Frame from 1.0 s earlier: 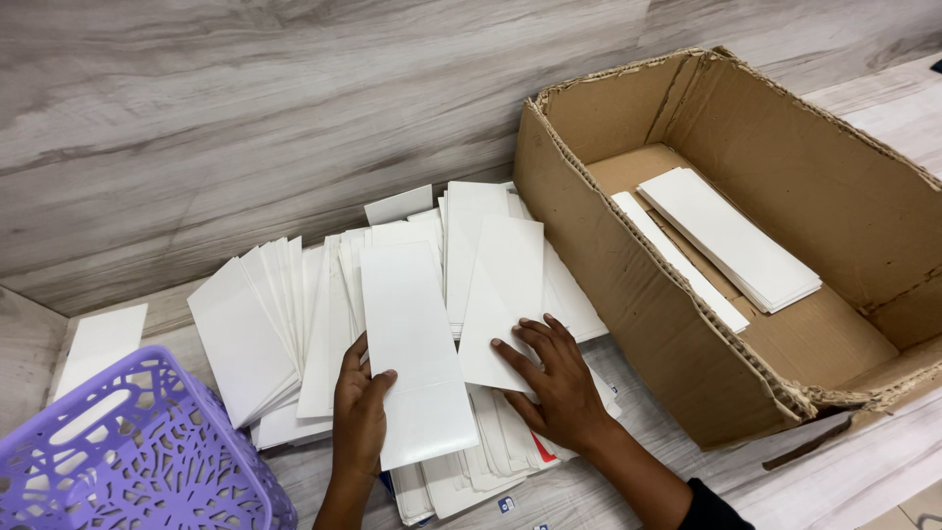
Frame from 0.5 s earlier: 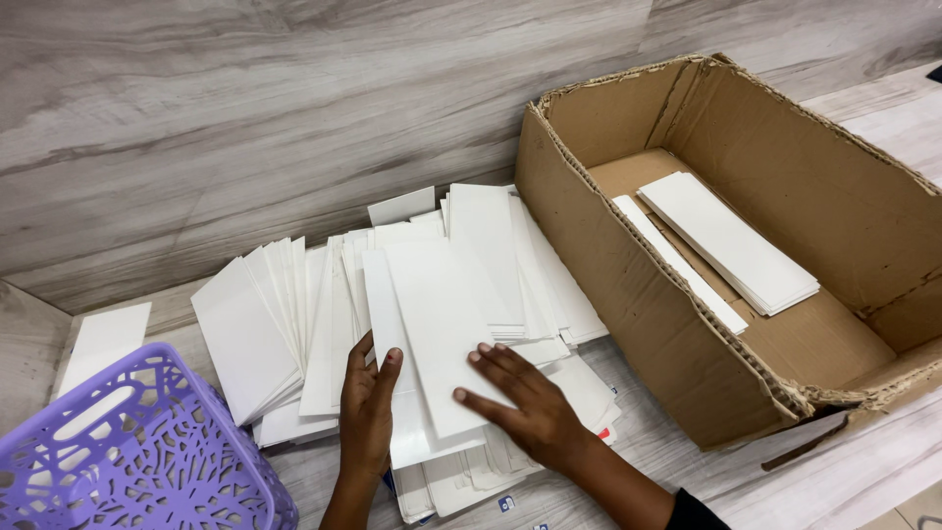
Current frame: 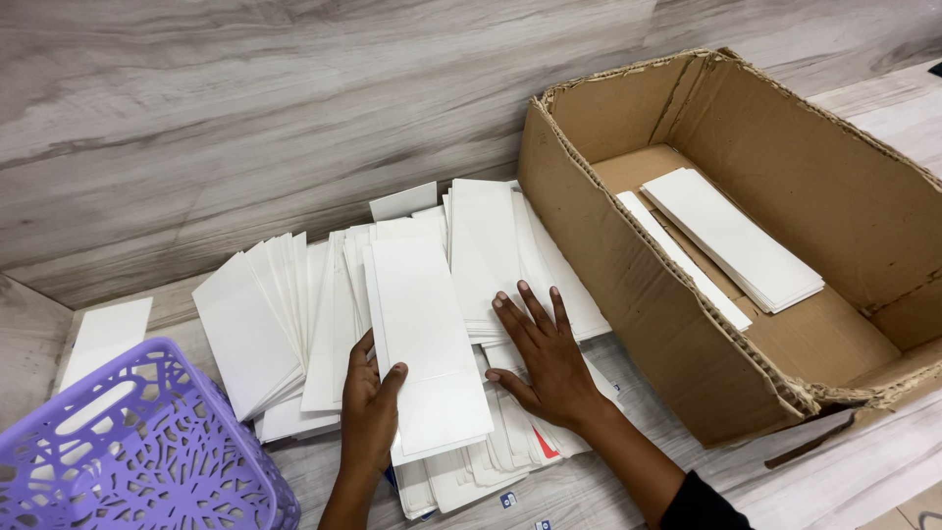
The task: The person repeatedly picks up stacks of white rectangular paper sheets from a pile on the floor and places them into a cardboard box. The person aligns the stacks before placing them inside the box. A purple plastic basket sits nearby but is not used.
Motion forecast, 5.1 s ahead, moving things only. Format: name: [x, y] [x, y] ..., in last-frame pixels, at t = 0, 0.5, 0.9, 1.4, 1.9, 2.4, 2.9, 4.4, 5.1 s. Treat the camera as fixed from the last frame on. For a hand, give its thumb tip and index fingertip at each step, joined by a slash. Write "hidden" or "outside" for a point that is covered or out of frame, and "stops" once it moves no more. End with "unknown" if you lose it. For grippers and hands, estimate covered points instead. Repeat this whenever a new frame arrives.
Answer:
stack of white paper sheets: [428, 347] [428, 351] [421, 354] [429, 349] [425, 343] [426, 351] [430, 348] [544, 338] [540, 225]
white paper sheet: [487, 253] [512, 283] [464, 312] [433, 340] [428, 335] hidden hidden hidden hidden
white paper sheet: hidden hidden hidden [501, 267] [518, 289] [451, 340] [435, 342] hidden hidden
white paper sheet: hidden hidden hidden hidden hidden [508, 273] [511, 293] hidden hidden
left hand: [404, 365]/[382, 332] [404, 361]/[382, 333] [399, 351]/[385, 330] [399, 368]/[381, 336] [405, 359]/[381, 333] [419, 360]/[385, 336] [404, 363]/[382, 336] [511, 408]/[485, 366] [564, 352]/[530, 292]
right hand: [483, 373]/[497, 303] [528, 357]/[507, 320] [501, 394]/[473, 359] [491, 370]/[499, 314] [527, 362]/[506, 323] [465, 446]/[443, 391] [508, 374]/[509, 328] [539, 401]/[555, 336] [524, 351]/[588, 254]

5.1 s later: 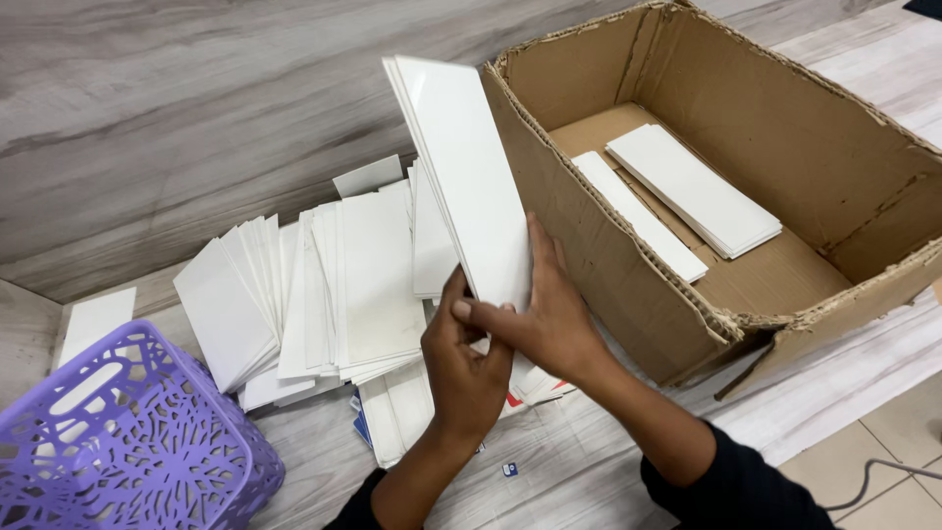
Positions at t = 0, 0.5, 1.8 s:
stack of white paper sheets: [474, 191] [589, 67] [620, 202]
left hand: [504, 311]/[469, 257] [678, 159]/[597, 102] [709, 267]/[708, 191]
right hand: [465, 312]/[530, 218] [606, 133]/[613, 113] [693, 214]/[721, 190]

